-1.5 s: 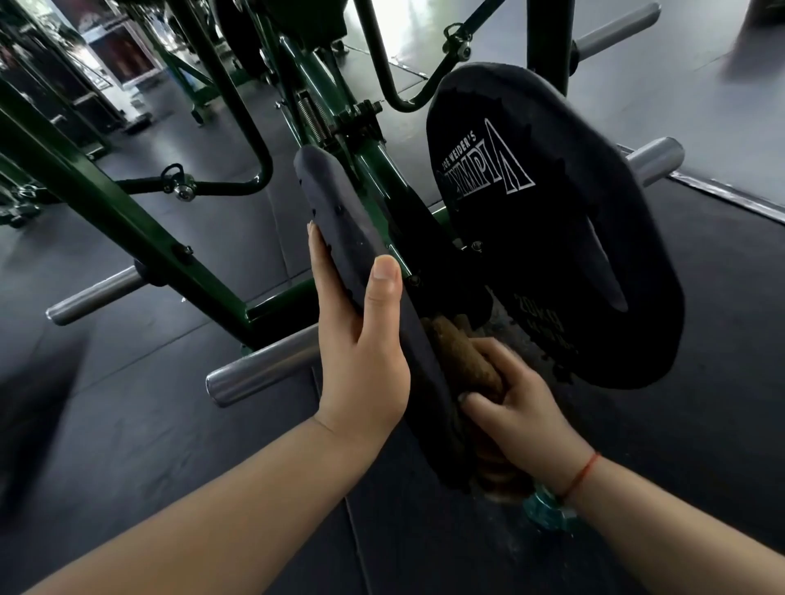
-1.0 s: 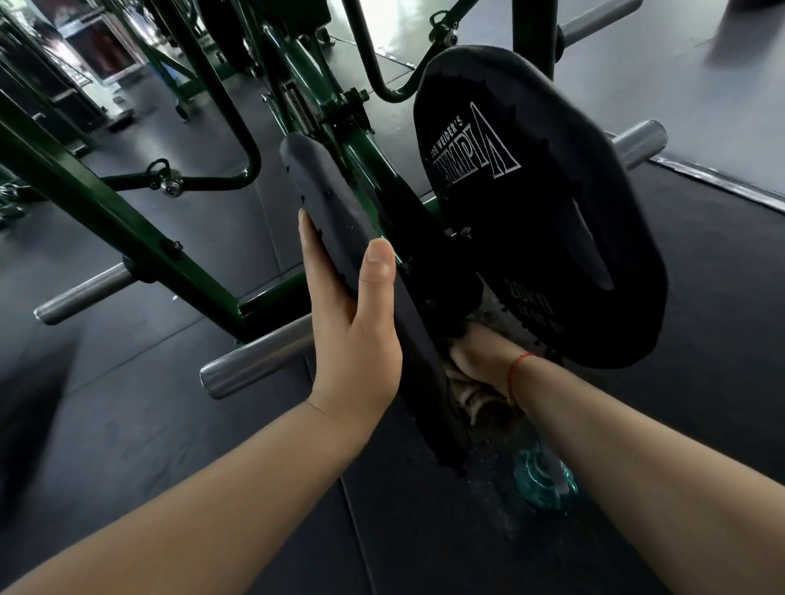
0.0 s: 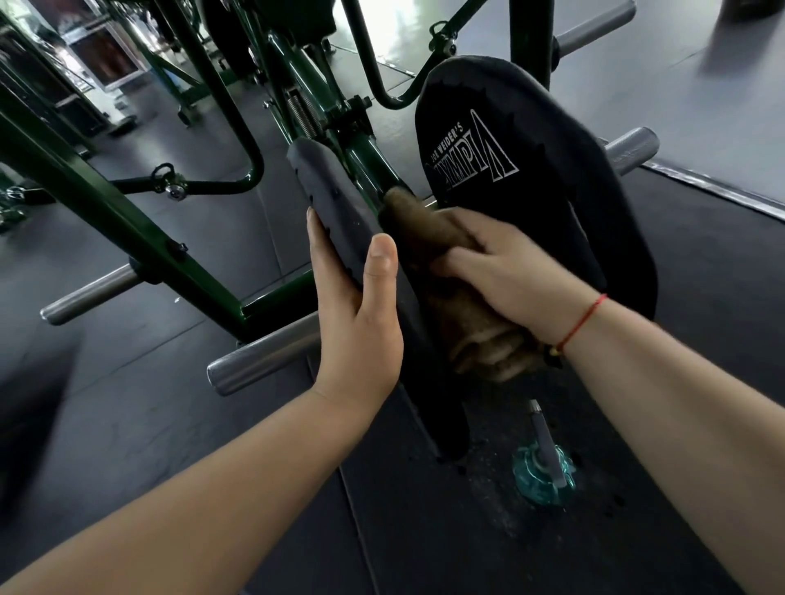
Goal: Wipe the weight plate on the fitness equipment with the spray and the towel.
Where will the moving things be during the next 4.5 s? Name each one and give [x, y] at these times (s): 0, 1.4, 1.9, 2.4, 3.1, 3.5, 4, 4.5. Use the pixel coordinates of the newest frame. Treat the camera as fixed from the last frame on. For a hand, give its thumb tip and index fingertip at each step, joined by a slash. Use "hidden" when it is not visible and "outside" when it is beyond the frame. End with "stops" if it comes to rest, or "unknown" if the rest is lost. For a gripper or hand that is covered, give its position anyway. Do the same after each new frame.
brown towel: [460, 301] [441, 298] [508, 434] [478, 383] [421, 269] [460, 362] [427, 273] [477, 412]
black 20 kg weight plate: [395, 307] [391, 315] [396, 313] [396, 304] [379, 281] [366, 274] [365, 283] [379, 280]
left hand: [384, 225]/[315, 200] [357, 242]/[318, 203] [359, 263]/[319, 227] [412, 258]/[338, 212] [397, 148]/[358, 205] [389, 144]/[360, 203] [385, 143]/[364, 199] [370, 154]/[365, 213]
right hand: [431, 262]/[413, 231] [421, 300]/[396, 232] [512, 441]/[480, 421] [466, 409]/[448, 322] [410, 277]/[400, 241] [444, 370]/[425, 329] [424, 293]/[404, 250] [454, 349]/[454, 346]

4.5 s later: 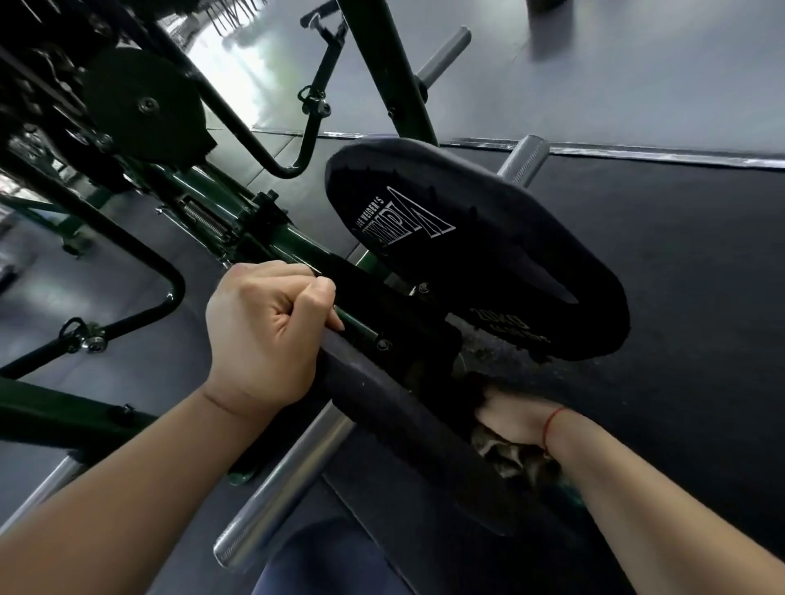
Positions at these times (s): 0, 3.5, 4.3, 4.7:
brown towel: [509, 456] hidden hidden [526, 469]
left hand: [313, 278]/[330, 333] [276, 271]/[309, 306] [275, 264]/[306, 304] [270, 260]/[298, 302]

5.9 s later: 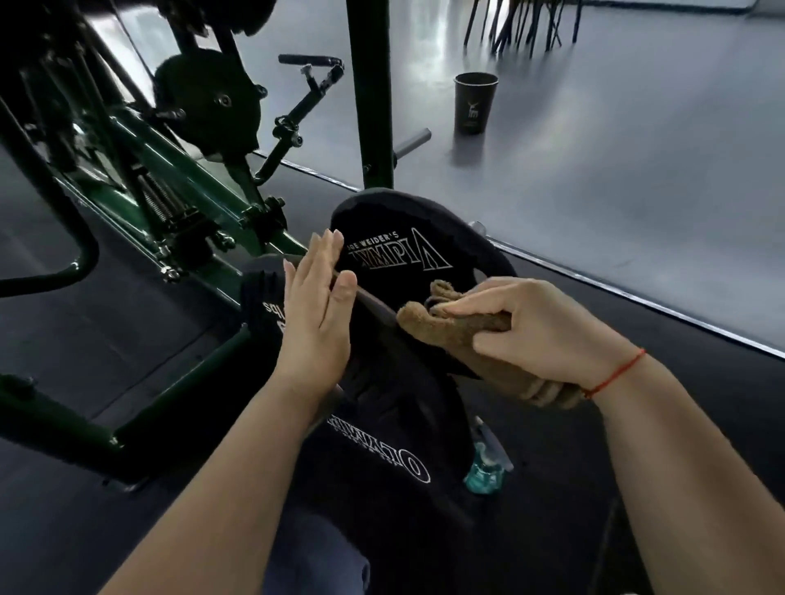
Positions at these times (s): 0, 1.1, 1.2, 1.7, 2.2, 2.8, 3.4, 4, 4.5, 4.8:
brown towel: [472, 341] [445, 316] [441, 301] [473, 317] [437, 375] [361, 419] [289, 443] [188, 426] [178, 415] [189, 413]
teal spray bottle: [486, 466] [486, 466] [486, 466] [486, 466] [486, 466] [480, 475] [488, 591] [289, 515] [277, 513] [277, 569]
black 20 kg weight plate: [362, 386] [360, 357] stops
left hand: [347, 271]/[333, 232] [391, 327]/[408, 315] [418, 321]/[442, 309] [529, 342]/[471, 301] [454, 379]/[419, 350] [385, 418]/[326, 395] [312, 451]/[277, 442] [211, 435]/[185, 425] [196, 416]/[182, 416] [199, 417]/[191, 415]
right hand: [470, 336]/[432, 307] [450, 343]/[445, 281] [437, 332]/[448, 264] [581, 347]/[609, 240] [538, 441]/[502, 416] [460, 474]/[457, 422] [460, 590]/[455, 544] [300, 422]/[309, 422] [312, 413]/[316, 436] [327, 463]/[323, 457]

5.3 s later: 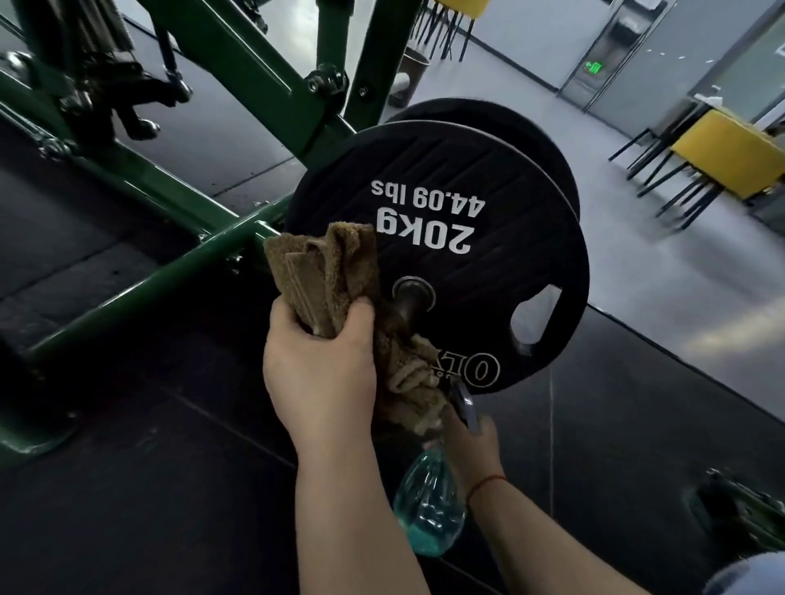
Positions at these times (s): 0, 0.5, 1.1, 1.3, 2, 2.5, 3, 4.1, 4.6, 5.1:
brown towel: [343, 294] [334, 310] [388, 321] [409, 313] [466, 312] [409, 213] [516, 215] [521, 258] [545, 245] [484, 279]
teal spray bottle: [434, 485] [467, 439] [458, 461] [454, 471] [491, 474] stops
black 20 kg weight plate: [427, 270] [427, 270] [427, 270] [427, 270] [427, 270] [422, 277] [415, 281] [411, 274] stops
left hand: [360, 294]/[340, 294] [348, 300]/[323, 309] [412, 316]/[378, 320] [439, 321]/[393, 316] [493, 315]/[460, 328] [430, 212]/[367, 210] [524, 238]/[501, 184] [534, 279]/[508, 232] [540, 279]/[529, 225] [483, 310]/[463, 260]
right hand: [434, 397]/[434, 417] [435, 345]/[437, 339] [424, 430]/[436, 392] [430, 448]/[442, 394] [535, 352]/[505, 330] [572, 243]/[567, 206] [570, 240]/[568, 203] [573, 229]/[566, 200] [583, 232]/[563, 204] [590, 291]/[549, 299]

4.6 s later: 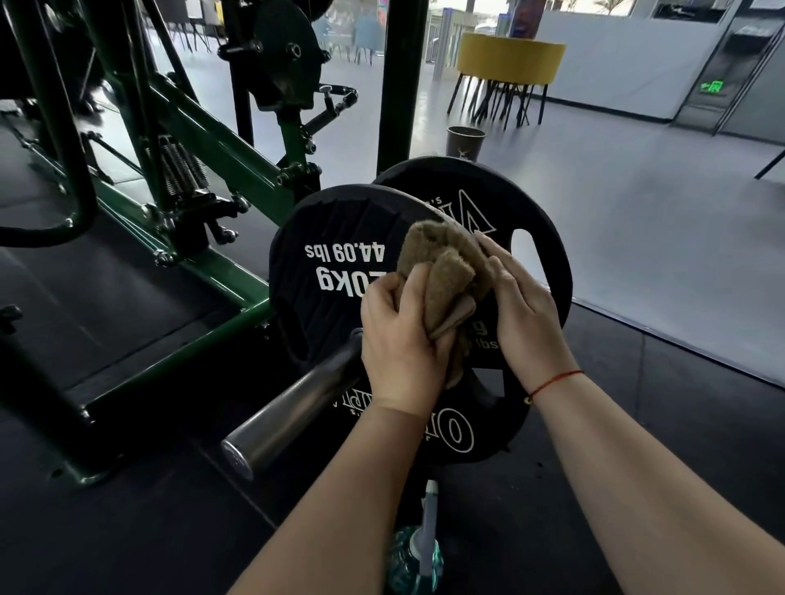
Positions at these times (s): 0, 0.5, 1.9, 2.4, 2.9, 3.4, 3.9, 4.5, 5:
brown towel: [444, 280] [403, 323] [546, 355] [448, 418] [476, 307] [429, 383] [398, 286] [415, 384] [509, 393]
left hand: [451, 318]/[417, 261] [407, 357]/[374, 305] [530, 387]/[526, 329] [432, 452]/[427, 398] [457, 344]/[444, 284] [418, 406]/[413, 365] [392, 316]/[364, 260] [424, 424]/[389, 359] [510, 421]/[510, 374]
right hand: [492, 261]/[473, 236] [504, 327]/[494, 342] [523, 344]/[524, 364] [514, 313]/[486, 336] [516, 233]/[482, 278] [509, 299]/[482, 305] [505, 296]/[482, 305] [516, 407]/[503, 343] [493, 361]/[515, 392]

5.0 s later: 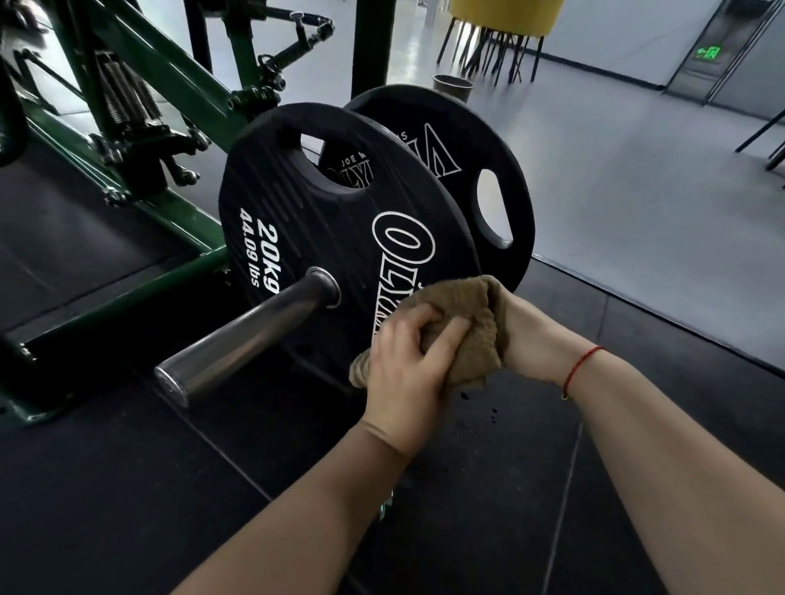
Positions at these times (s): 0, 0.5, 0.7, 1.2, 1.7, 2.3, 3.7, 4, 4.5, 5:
brown towel: [456, 329] [348, 392] [347, 379] [440, 376] [334, 368] [398, 324] [410, 251] [424, 261] [369, 263] [470, 390]
left hand: [458, 358]/[457, 309] [333, 407]/[346, 367] [338, 392]/[336, 361] [446, 399]/[448, 350] [319, 369]/[299, 355] [389, 309]/[362, 282] [401, 273]/[375, 231] [437, 292]/[401, 249] [373, 267]/[345, 243] [474, 391]/[459, 369]
right hand: [445, 298]/[462, 328] [473, 347]/[456, 285] [466, 347]/[453, 287] [466, 333]/[459, 288] [433, 250]/[447, 242] [435, 256]/[460, 237] [508, 233]/[443, 239] [501, 233]/[442, 238] [492, 234]/[458, 234] [492, 232]/[456, 237]

